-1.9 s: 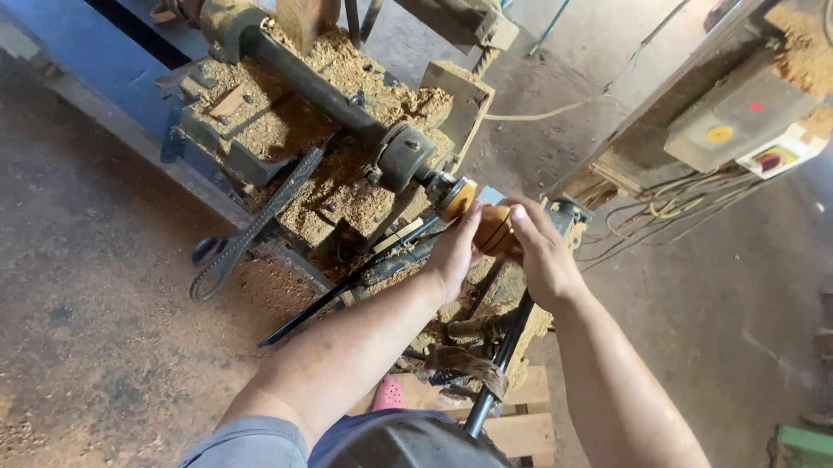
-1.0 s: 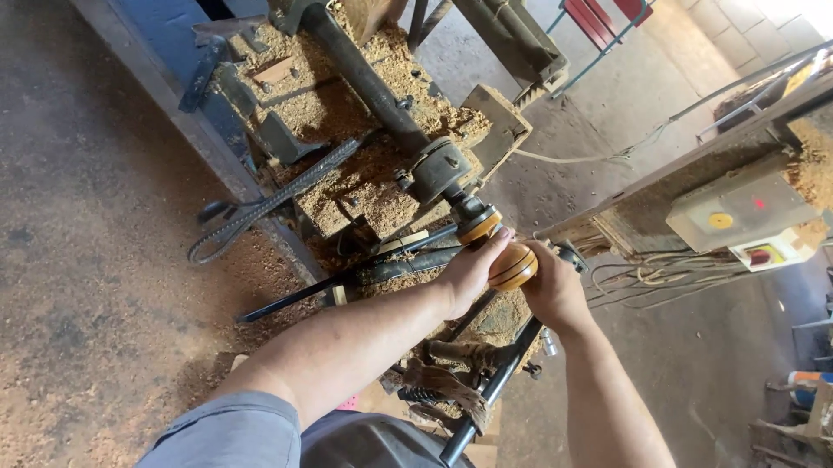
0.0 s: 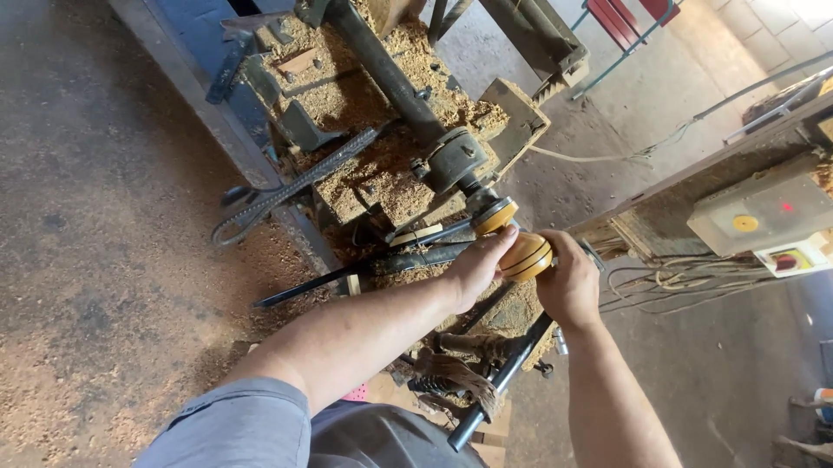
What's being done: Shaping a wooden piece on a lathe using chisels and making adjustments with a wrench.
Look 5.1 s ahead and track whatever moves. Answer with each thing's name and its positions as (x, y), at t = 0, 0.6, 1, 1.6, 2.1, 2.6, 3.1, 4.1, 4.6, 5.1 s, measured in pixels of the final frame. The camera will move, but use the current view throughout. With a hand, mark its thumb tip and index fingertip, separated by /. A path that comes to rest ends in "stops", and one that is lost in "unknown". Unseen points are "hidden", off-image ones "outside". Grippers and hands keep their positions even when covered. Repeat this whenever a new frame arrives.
turned wooden piece: (519, 250) (519, 249) (513, 246) (516, 248) (518, 248) (521, 248) (509, 244) (486, 237) stops
left hand: (528, 226)/(525, 245) (477, 266)/(474, 275) (407, 338)/(416, 336) (364, 378)/(375, 368) (355, 391)/(362, 385) (348, 379)/(359, 377) (266, 327)/(279, 322) (199, 184)/(215, 185) (231, 146)/(256, 165) (198, 94)/(203, 87)
right hand: (540, 259)/(537, 235) (533, 267)/(533, 226) (536, 263)/(527, 244) (542, 257)/(533, 256) (537, 257)/(539, 269) (538, 265)/(538, 238) (558, 232)/(527, 229) (469, 246)/(498, 225) (478, 249)/(494, 233) (489, 249)/(506, 231)

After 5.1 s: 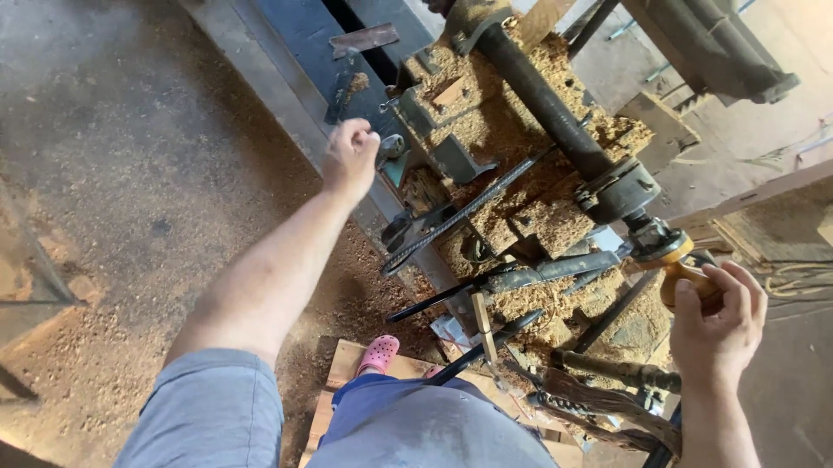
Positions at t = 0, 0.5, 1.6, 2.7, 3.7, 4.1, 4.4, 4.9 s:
turned wooden piece: (685, 281) (698, 276) (686, 274) (671, 257) (676, 257) (692, 287) (696, 291) (686, 300)
silver wrench: hidden hidden (461, 360) (607, 250) (642, 255) (637, 252) stops
left hand: (374, 135)/(372, 126) (393, 117)/(393, 101) (458, 320)/(458, 331) (593, 278)/(603, 257) (604, 266)/(609, 267) (612, 269)/(614, 266) (616, 267)/(620, 258) (620, 270)/(616, 262)
right hand: (686, 291)/(704, 272) (687, 283)/(718, 269) (670, 279)/(698, 262) (660, 274)/(675, 288) (657, 277)/(676, 291) (643, 277)/(666, 235) (630, 264)/(667, 230) (625, 265)/(671, 233)

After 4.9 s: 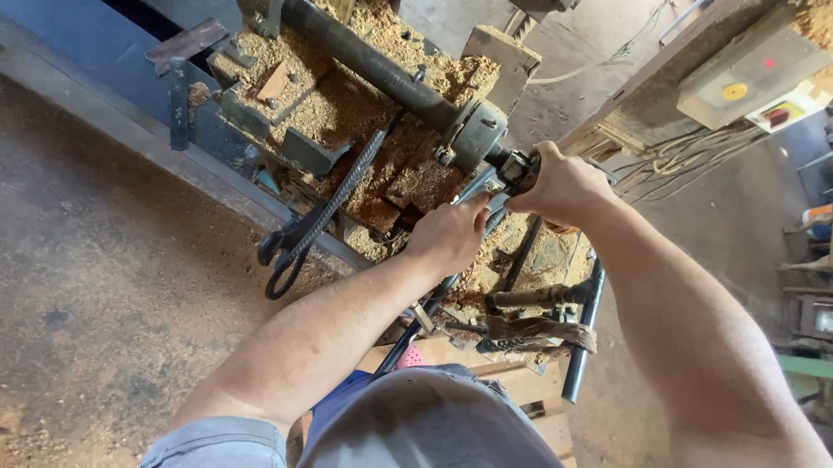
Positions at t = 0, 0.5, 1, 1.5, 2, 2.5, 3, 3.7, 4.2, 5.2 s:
turned wooden piece: (560, 224) hidden hidden hidden (560, 227) (562, 217) (560, 209) (564, 229) (560, 225) (555, 201)
silver wrench: (495, 195) (497, 202) (500, 214) (538, 151) (516, 155) (504, 186) (503, 189) (523, 153) (517, 140) (490, 191)
left hand: (486, 220)/(488, 211) (484, 230)/(486, 226) (481, 242)/(497, 234) (533, 169)/(530, 183) (507, 162)/(502, 178) (486, 195)/(494, 195) (491, 226)/(503, 219) (541, 176)/(545, 176) (529, 154)/(516, 180) (482, 212)/(497, 188)
right hand: (499, 210)/(532, 164) (502, 208)/(537, 167) (507, 205)/(541, 164) (506, 203)/(537, 165) (505, 209)/(534, 164) (507, 205)/(529, 168) (513, 193)/(528, 165) (510, 208)/(540, 168) (498, 202)/(534, 168) (514, 200)/(513, 189)

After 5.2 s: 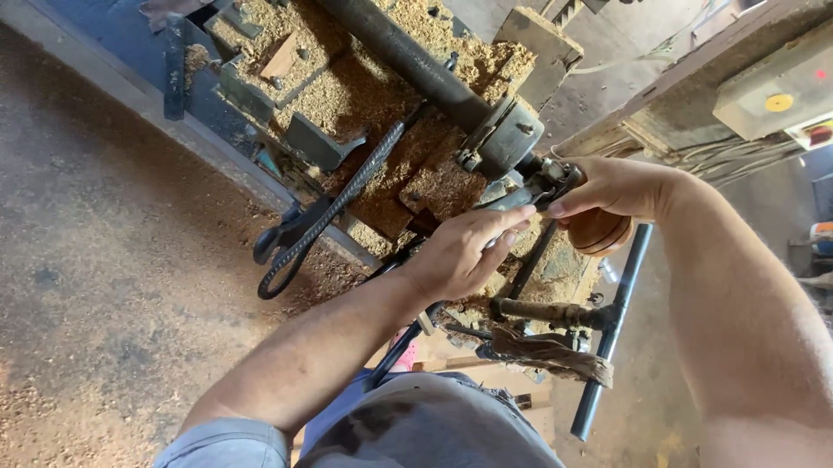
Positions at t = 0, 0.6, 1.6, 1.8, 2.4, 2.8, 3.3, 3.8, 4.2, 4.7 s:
turned wooden piece: (594, 226) (598, 232) (600, 247) (600, 247) (602, 233) (599, 232) (598, 232) (599, 228) (595, 227) (601, 234)
silver wrench: (523, 212) (543, 204) (586, 146) (602, 155) (229, 257) (252, 240) (255, 236) (288, 236) (317, 252) (339, 257)
rebar rod with looped handle: (336, 205) (336, 205) (336, 205) (336, 205) (336, 205) (336, 209) (340, 205) (345, 216) (357, 225) (376, 225)
left hand: (513, 235)/(531, 208) (540, 230)/(546, 227) (601, 158)/(573, 167) (605, 167)/(582, 178) (240, 259)/(253, 251) (277, 264)/(277, 269) (284, 269)/(269, 257) (304, 281)/(292, 276) (334, 295)/(315, 295) (355, 306)/(341, 302)
right hand: (547, 221)/(545, 206) (553, 226)/(553, 205) (527, 227)/(562, 202) (531, 229)/(560, 209) (555, 218)/(563, 206) (549, 218)/(553, 202) (550, 216)/(557, 207) (558, 218)/(554, 216) (558, 208)/(542, 183) (550, 220)/(555, 208)

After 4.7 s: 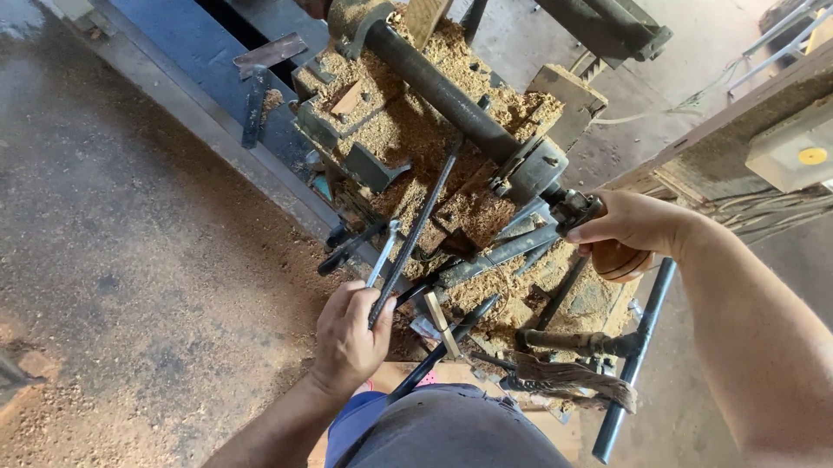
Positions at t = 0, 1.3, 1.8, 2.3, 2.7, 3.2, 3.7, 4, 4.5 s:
turned wooden piece: (617, 256) (608, 258) (603, 263) (598, 265) (606, 263) (613, 249) (617, 259) (619, 240) (609, 244)
silver wrench: (380, 260) (372, 262) (376, 259) (398, 262) (396, 235) (376, 239) (426, 229) (402, 293) (463, 275)
rebar rod with looped handle: (415, 231) (406, 234) (408, 232) (420, 236) (415, 222) (411, 234) (433, 208) stops
left hand: (391, 304)/(378, 299) (380, 307)/(370, 299) (386, 301)/(374, 299) (404, 313)/(392, 318) (395, 297)/(385, 303) (388, 281)/(380, 273) (424, 266)/(431, 259) (387, 320)/(391, 307) (463, 286)/(468, 284)
right hand: (569, 241)/(575, 232) (539, 207)/(541, 196) (526, 208)/(538, 201) (537, 202)/(538, 196) (538, 200)/(540, 197) (544, 197)/(544, 202) (543, 201)/(552, 199) (675, 188)/(676, 168) (648, 234)/(630, 224)

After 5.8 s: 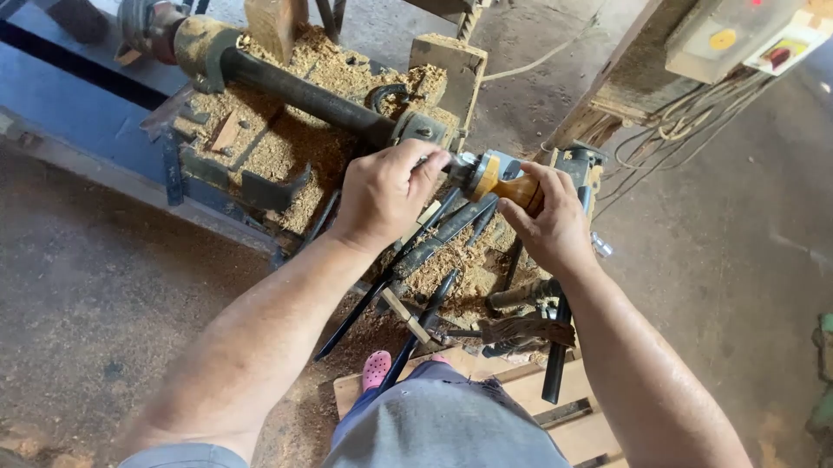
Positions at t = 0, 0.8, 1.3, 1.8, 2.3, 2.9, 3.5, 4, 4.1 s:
turned wooden piece: (515, 190) (485, 185) stops
silver wrench: (450, 161) (480, 124) hidden hidden hidden (476, 146) (468, 155) (461, 164) (457, 172)
left hand: (446, 159)/(439, 158) (480, 123)/(481, 149) (494, 106)/(483, 135) (488, 120)/(480, 147) (495, 119)/(486, 143) (500, 93)/(494, 112) (484, 79)/(473, 115) (457, 161)/(456, 177) (448, 187)/(454, 197)
right hand: (501, 205)/(525, 166) (496, 202)/(511, 208) (498, 187)/(512, 214) (498, 183)/(512, 207) (507, 188)/(513, 211) (507, 184)/(508, 207) (496, 181)/(511, 210) (493, 188)/(509, 206) (494, 192)/(511, 206)

